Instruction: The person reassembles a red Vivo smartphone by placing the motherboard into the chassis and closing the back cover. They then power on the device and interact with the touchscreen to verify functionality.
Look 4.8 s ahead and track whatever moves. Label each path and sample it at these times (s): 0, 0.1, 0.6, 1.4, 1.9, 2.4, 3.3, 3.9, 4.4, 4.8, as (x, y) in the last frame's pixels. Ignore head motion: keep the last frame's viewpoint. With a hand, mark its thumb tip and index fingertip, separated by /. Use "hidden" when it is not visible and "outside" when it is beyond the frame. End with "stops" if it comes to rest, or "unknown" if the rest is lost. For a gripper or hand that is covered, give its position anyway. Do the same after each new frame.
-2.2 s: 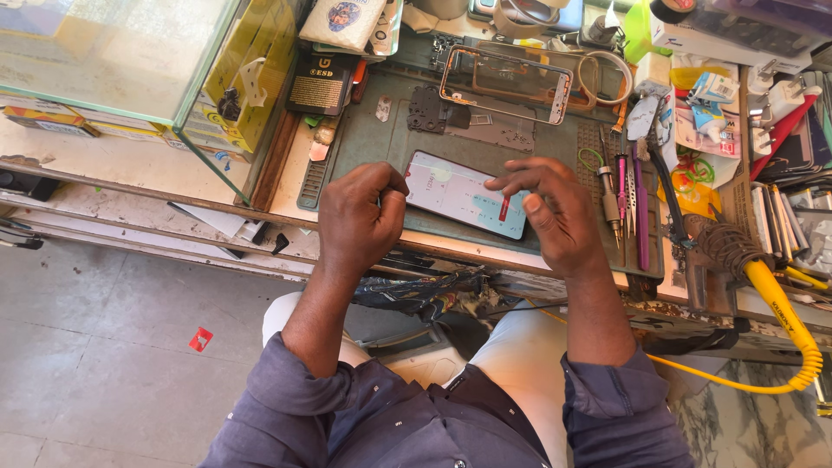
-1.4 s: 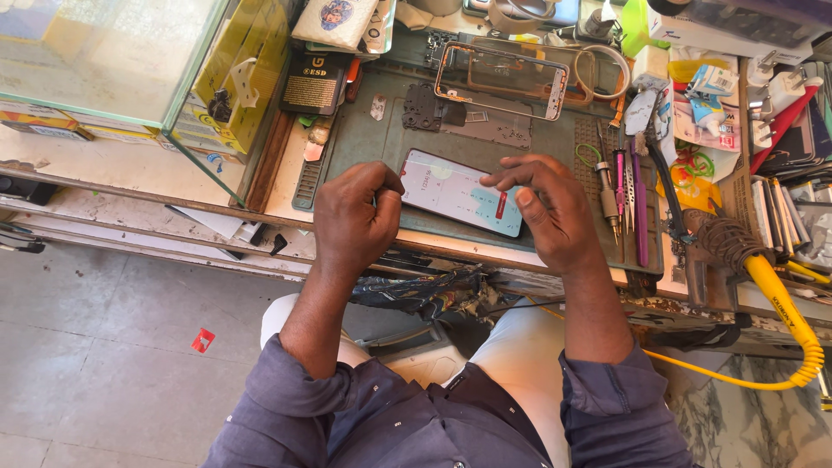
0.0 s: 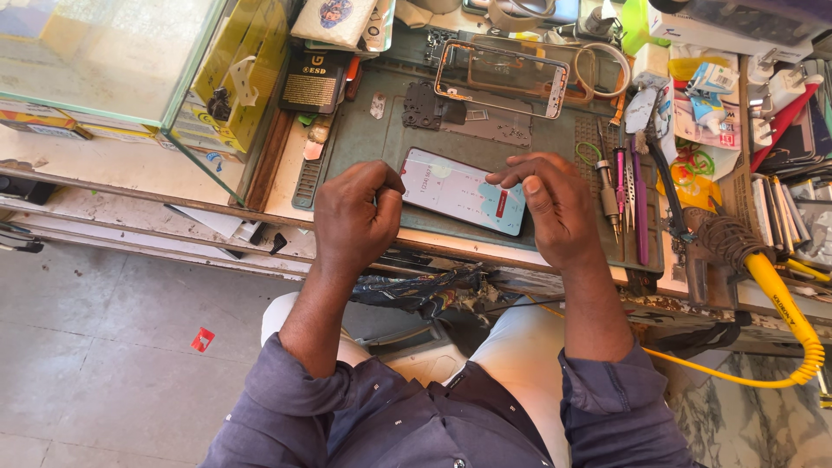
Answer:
right hand: (524, 178)/(506, 185) (522, 180)/(504, 187) (527, 201)/(509, 208) (532, 183)/(509, 199) (540, 172)/(518, 186) (557, 165)/(531, 179) (546, 162)/(521, 182) (507, 207)/(498, 197) (489, 245)/(477, 211) (488, 230)/(482, 200)

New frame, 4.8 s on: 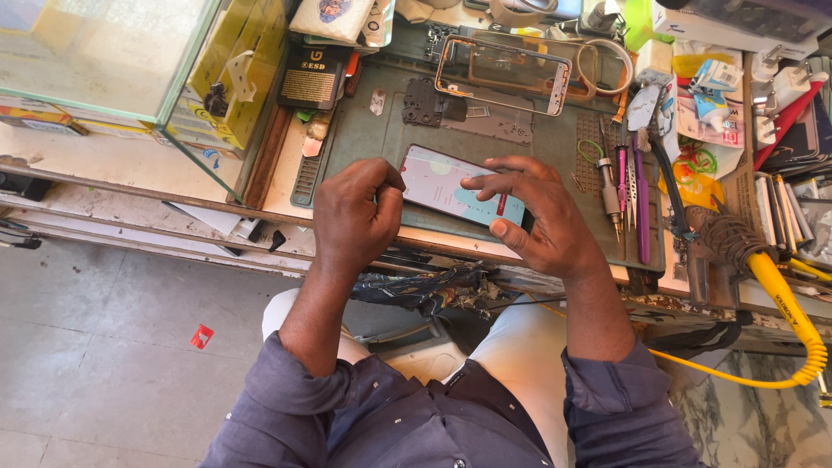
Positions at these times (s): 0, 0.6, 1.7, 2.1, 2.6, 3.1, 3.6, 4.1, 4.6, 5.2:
right hand: (487, 227)/(481, 197) (492, 204)/(492, 190) (506, 191)/(502, 191) (510, 214)/(500, 209) (518, 188)/(500, 192) (522, 196)/(512, 206) (522, 182)/(512, 198) (546, 165)/(530, 185) stops

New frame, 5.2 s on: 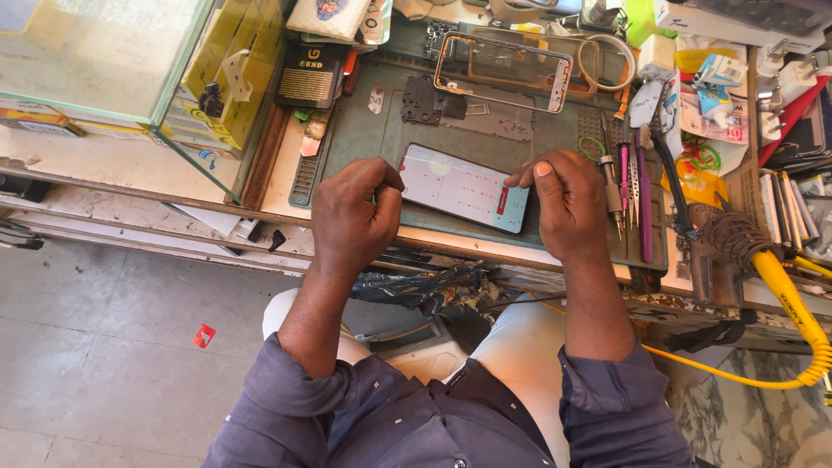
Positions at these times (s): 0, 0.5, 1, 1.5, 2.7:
left hand: (384, 182)/(393, 187) (385, 183)/(392, 187) (384, 183)/(393, 187) (386, 184)/(392, 187) (364, 177)/(379, 168)
right hand: (541, 163)/(527, 180) (491, 228)/(489, 201) (485, 227)/(473, 189) (492, 202)/(495, 187) (591, 175)/(570, 162)

